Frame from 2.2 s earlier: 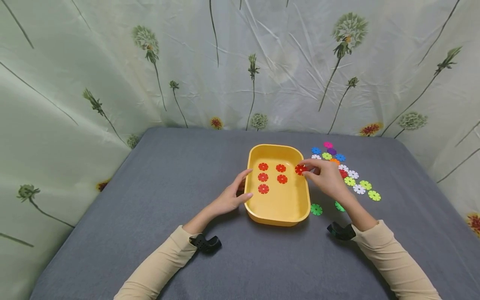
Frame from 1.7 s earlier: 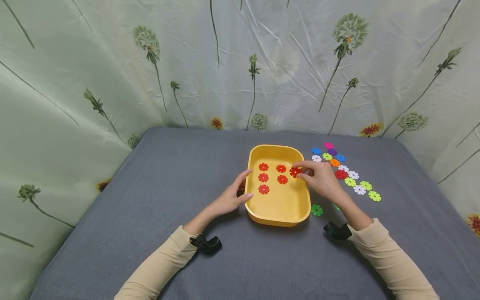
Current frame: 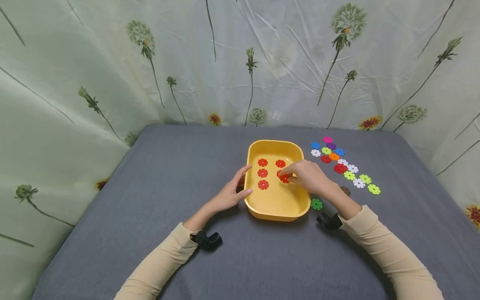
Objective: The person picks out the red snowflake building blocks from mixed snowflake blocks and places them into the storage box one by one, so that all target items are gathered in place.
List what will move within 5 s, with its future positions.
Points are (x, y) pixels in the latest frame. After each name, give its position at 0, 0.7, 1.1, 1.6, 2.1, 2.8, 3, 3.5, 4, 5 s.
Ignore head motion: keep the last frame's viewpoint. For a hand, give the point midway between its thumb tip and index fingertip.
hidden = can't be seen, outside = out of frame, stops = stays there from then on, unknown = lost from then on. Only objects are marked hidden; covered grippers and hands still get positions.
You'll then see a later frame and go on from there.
red snowflake block: (285, 178) (281, 186) stops
right hand: (282, 181) (278, 184) (278, 185) (278, 180) (287, 168) (312, 167) (319, 166) (329, 163) (336, 164) (332, 182)

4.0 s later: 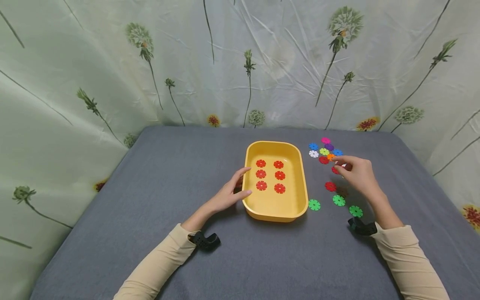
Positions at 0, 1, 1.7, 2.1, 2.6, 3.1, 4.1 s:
red snowflake block: (331, 187) (331, 187) (330, 185) (327, 184) (324, 184) (322, 183) (321, 176)
right hand: (334, 165) (330, 182) (331, 188) (327, 186) (323, 184) (322, 184) (322, 176)

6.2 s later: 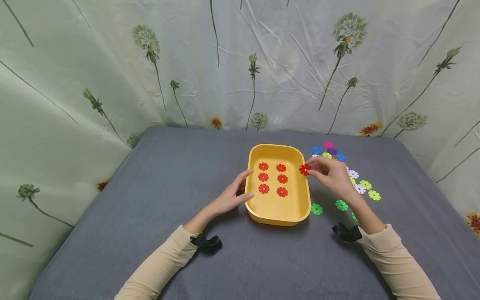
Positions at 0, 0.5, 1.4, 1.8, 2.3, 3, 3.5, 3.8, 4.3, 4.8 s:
red snowflake block: (305, 170) (295, 174) (282, 180) (276, 185) (270, 194) (266, 201) stops
right hand: (306, 170) (296, 173) (282, 180) (274, 185) (268, 194) (263, 199) (260, 198) (260, 196) (264, 191) (275, 181)

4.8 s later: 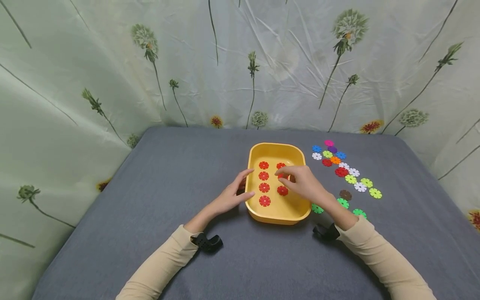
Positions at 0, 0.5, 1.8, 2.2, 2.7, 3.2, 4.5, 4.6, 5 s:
right hand: (275, 180) (286, 172) (318, 158) (323, 157) (331, 158) (335, 161) (344, 169) stops

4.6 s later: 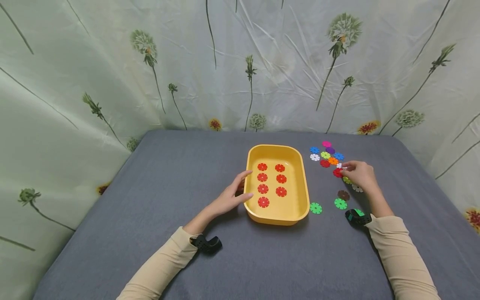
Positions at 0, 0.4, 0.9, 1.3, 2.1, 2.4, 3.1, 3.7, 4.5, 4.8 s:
red snowflake block: (339, 172) (339, 173) (339, 172) (339, 171) (339, 167) (339, 167) (339, 165) (337, 164) (334, 162) (332, 161)
right hand: (341, 170) (341, 172) (342, 173) (341, 172) (340, 167) (341, 166) (340, 165) (339, 164) (336, 161) (334, 161)

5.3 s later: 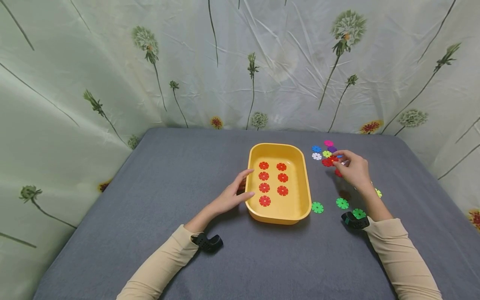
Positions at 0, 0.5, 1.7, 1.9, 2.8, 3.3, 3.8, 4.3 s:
red snowflake block: (333, 160) (330, 160) (319, 163) (316, 165) (304, 170) (295, 175) (289, 180) (286, 191)
right hand: (333, 159) (330, 158) (320, 161) (318, 162) (304, 168) (296, 175) (288, 180) (283, 190)

